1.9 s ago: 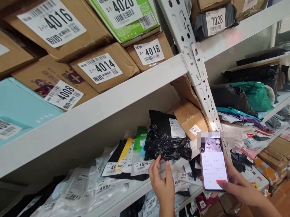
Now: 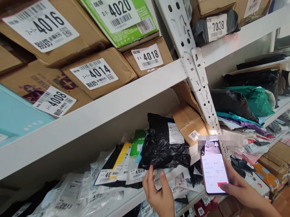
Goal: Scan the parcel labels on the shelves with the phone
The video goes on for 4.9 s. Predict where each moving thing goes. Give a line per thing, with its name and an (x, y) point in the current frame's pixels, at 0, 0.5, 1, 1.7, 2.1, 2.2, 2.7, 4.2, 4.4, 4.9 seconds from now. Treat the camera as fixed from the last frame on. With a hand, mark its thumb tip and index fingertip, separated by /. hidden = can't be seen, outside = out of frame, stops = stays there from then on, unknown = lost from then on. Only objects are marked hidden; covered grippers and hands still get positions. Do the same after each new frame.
smartphone: (214, 167) (236, 161) (241, 165) (247, 161) (243, 200) outside outside hidden hidden hidden
crumpled black plastic parcel: (165, 143) (162, 137) (168, 131) (166, 136) (167, 138) stops
left hand: (162, 172)/(152, 165) (182, 144)/(172, 142) (184, 139)/(169, 137) (171, 158)/(160, 155) (223, 212)/(230, 194) outside/(238, 208) outside unknown
right hand: (221, 185)/(215, 151) (246, 172)/(236, 148) (251, 177)/(238, 148) (264, 175)/(239, 148) (252, 212)/(236, 183) outside/(233, 204) outside unknown

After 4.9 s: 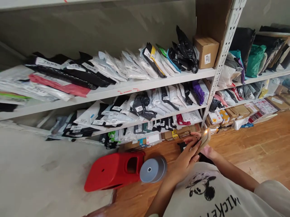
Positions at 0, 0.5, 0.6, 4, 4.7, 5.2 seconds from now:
smartphone: (203, 142) (195, 127) (196, 119) (188, 104) (190, 102) (179, 97)
left hand: (198, 156)/(201, 141) (189, 123)/(191, 124) (186, 114)/(187, 116) unknown
right hand: (211, 148)/(191, 135) (204, 119)/(193, 121) (204, 113)/(194, 115) (190, 104)/(188, 105) (191, 102)/(189, 102) (181, 94)/(178, 95)

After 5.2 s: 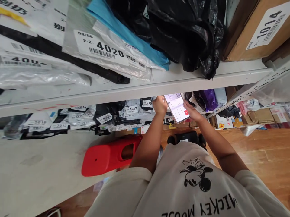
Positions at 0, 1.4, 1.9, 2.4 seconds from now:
smartphone: (176, 107) (179, 111) (181, 116) (183, 116)
right hand: (180, 103)/(175, 100) (183, 124)/(178, 104) (187, 132)/(180, 109) (185, 134)/(183, 109)

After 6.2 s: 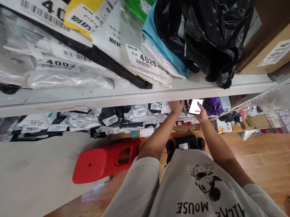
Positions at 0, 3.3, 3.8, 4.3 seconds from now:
smartphone: (196, 106) (225, 112) (237, 119) (221, 118)
left hand: (181, 98)/(180, 99) (187, 95)/(178, 94) unknown
right hand: (195, 101)/(194, 99) (240, 120)/(217, 106) (252, 127)/(235, 115) (230, 130)/(220, 114)

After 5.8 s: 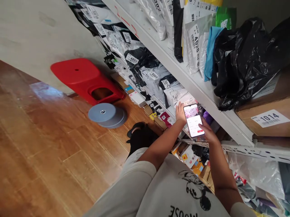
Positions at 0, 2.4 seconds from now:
smartphone: (193, 120) (175, 140)
right hand: (196, 125)/(195, 113) (174, 154)/(175, 133)

